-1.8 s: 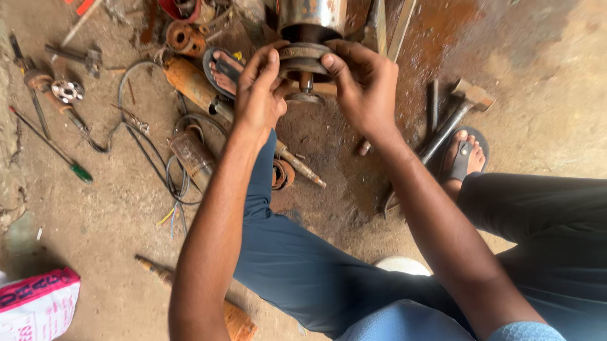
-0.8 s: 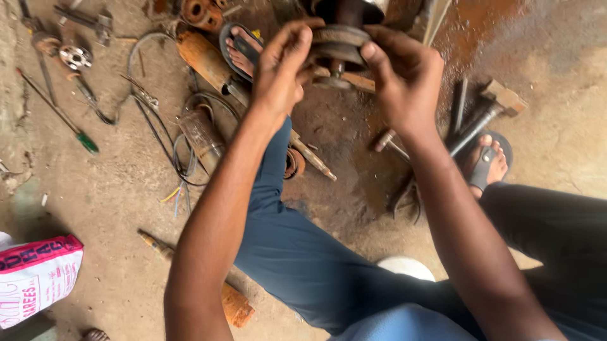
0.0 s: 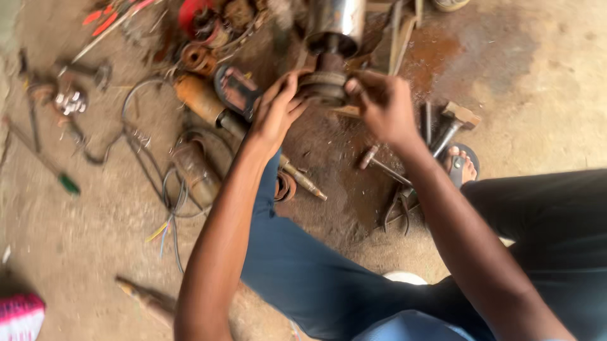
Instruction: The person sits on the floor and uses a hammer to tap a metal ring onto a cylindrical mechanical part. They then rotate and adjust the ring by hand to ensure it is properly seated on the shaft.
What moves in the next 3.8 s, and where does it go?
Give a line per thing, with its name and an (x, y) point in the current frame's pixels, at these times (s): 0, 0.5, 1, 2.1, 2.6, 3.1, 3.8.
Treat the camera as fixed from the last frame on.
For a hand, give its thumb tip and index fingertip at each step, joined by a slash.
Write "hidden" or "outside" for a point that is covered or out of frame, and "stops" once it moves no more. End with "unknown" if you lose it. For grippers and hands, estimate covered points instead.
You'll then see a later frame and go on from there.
round metal ring housing: (324, 85) (319, 42) (320, 49) (321, 57) (327, 77) (318, 70) (321, 59)
left hand: (294, 58)/(298, 49) (291, 40)/(300, 31) (291, 36)/(295, 27) (294, 50)/(300, 50) (302, 63)/(311, 62) (294, 63)/(301, 65) (296, 51)/(301, 53)
right hand: (357, 64)/(350, 61) (338, 38)/(338, 31) (338, 37)/(343, 27) (342, 56)/(341, 45) (345, 73)/(350, 58) (339, 70)/(338, 62) (344, 57)/(342, 46)

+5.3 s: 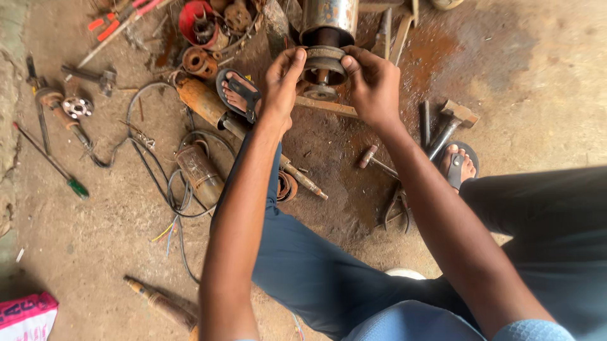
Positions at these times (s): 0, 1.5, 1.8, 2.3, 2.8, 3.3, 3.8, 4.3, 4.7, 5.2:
round metal ring housing: (323, 63) (319, 68) (314, 90) (317, 65) (332, 82) (320, 69) (318, 68) (318, 93) (315, 94) (321, 117)
left hand: (301, 56)/(307, 54) (284, 63)/(290, 56) (288, 78)/(296, 69) (292, 61)/(304, 53) (288, 83)/(300, 76) (297, 70)/(305, 60) (303, 65)/(304, 58) (305, 78)/(304, 77) (301, 89)/(302, 90) (302, 102)/(304, 100)
right hand: (346, 61)/(347, 56) (333, 70)/(337, 63) (328, 85)/(330, 76) (333, 60)/(336, 52) (339, 91)/(347, 77) (337, 67)/(336, 60) (335, 67)/(334, 53) (330, 85)/(328, 72) (327, 97)/(329, 84) (322, 111)/(329, 105)

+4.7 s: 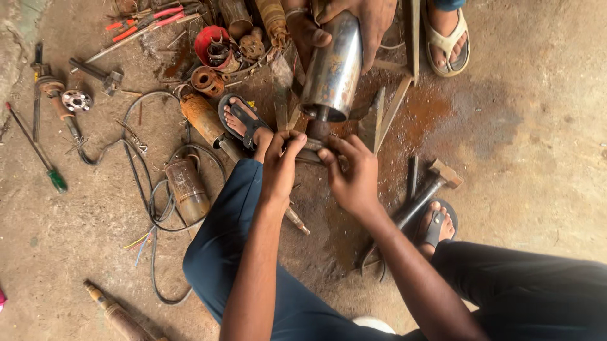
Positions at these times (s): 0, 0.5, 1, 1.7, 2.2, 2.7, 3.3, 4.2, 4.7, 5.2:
round metal ring housing: (312, 144) (315, 167) (311, 137) (322, 138) (314, 152) (316, 140) (323, 130) (323, 125) (304, 183) (314, 147)
left hand: (300, 137)/(301, 136) (299, 150)/(301, 146) (292, 131)/(300, 128) (302, 124)/(310, 122) (296, 139)/(303, 129) (298, 128)/(304, 124) (305, 117)/(313, 112) (304, 115)/(310, 109) (296, 140)/(297, 128) (290, 142)/(299, 140)
right hand: (323, 150)/(326, 138) (317, 165)/(324, 159) (325, 142)/(332, 134) (335, 142)/(338, 137) (334, 150)/(338, 151) (327, 140)/(334, 138) (336, 131)/(342, 124) (337, 128)/(345, 122) (325, 157)/(332, 142) (330, 156)/(336, 154)

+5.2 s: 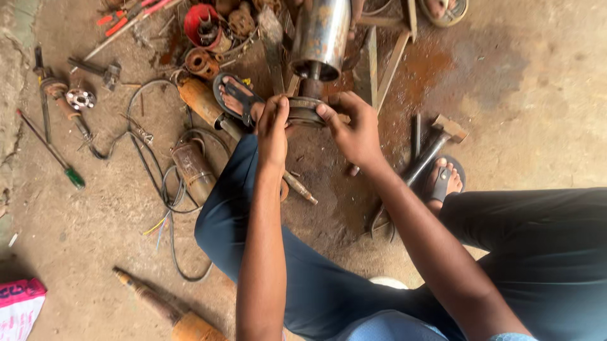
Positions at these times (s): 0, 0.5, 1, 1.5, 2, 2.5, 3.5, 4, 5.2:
round metal ring housing: (304, 109) (306, 100) (299, 100) (292, 99) (298, 85) (306, 95) (354, 192) (340, 209) (333, 204)
small flat metal disc: (304, 124) (304, 124) (304, 124) (304, 124) (304, 124) (304, 124) (304, 124) (304, 124) (319, 174)
left hand: (280, 106)/(290, 105) (283, 91)/(292, 91) (287, 108)/(286, 97) (272, 95)/(283, 94) (278, 75)/(292, 73) (282, 92)/(290, 86) (337, 158)/(342, 172) (325, 162)/(323, 174) (295, 150)/(302, 152)
right hand: (320, 113)/(327, 112) (321, 99)/(326, 93) (332, 112)/(339, 100) (301, 97)/(314, 96) (309, 81)/(321, 77) (305, 101)/(314, 99) (368, 165)/(363, 173) (343, 175)/(342, 186) (358, 186)/(345, 164)

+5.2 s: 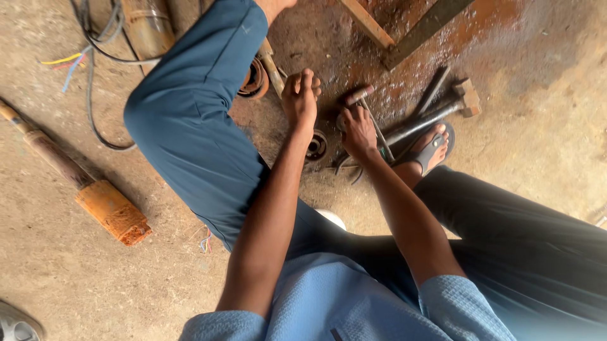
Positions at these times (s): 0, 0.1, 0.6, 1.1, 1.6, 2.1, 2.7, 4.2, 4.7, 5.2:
round metal ring housing: (316, 146) (316, 146) hidden hidden hidden hidden hidden (306, 152) (317, 112) (297, 86)
left hand: (307, 69)/(311, 73) (305, 63)/(309, 68) outside outside outside outside outside unknown
right hand: (346, 134)/(343, 105) (339, 129)/(342, 105) (311, 163)/(309, 141) (316, 158)/(320, 143) (321, 167)/(324, 156) (331, 166)/(331, 164) (334, 161)/(332, 157) (302, 170)/(294, 132) (315, 129)/(320, 88) (295, 106)/(298, 67)

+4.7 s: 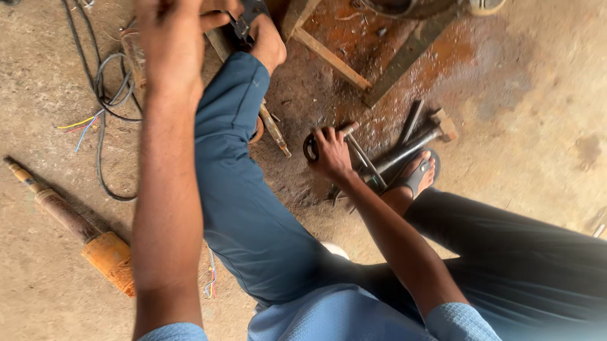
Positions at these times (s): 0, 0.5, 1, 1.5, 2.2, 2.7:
round metal ring housing: (314, 148) (295, 125) (300, 141) (300, 141) hidden hidden
left hand: outside outside (286, 11)/(278, 8) (306, 56)/(299, 48) (185, 158)/(182, 159) (279, 262)/(231, 267)
right hand: (313, 164)/(316, 127) (293, 143)/(294, 109) (344, 134)/(349, 111) (516, 113)/(538, 85) (487, 46)/outside outside

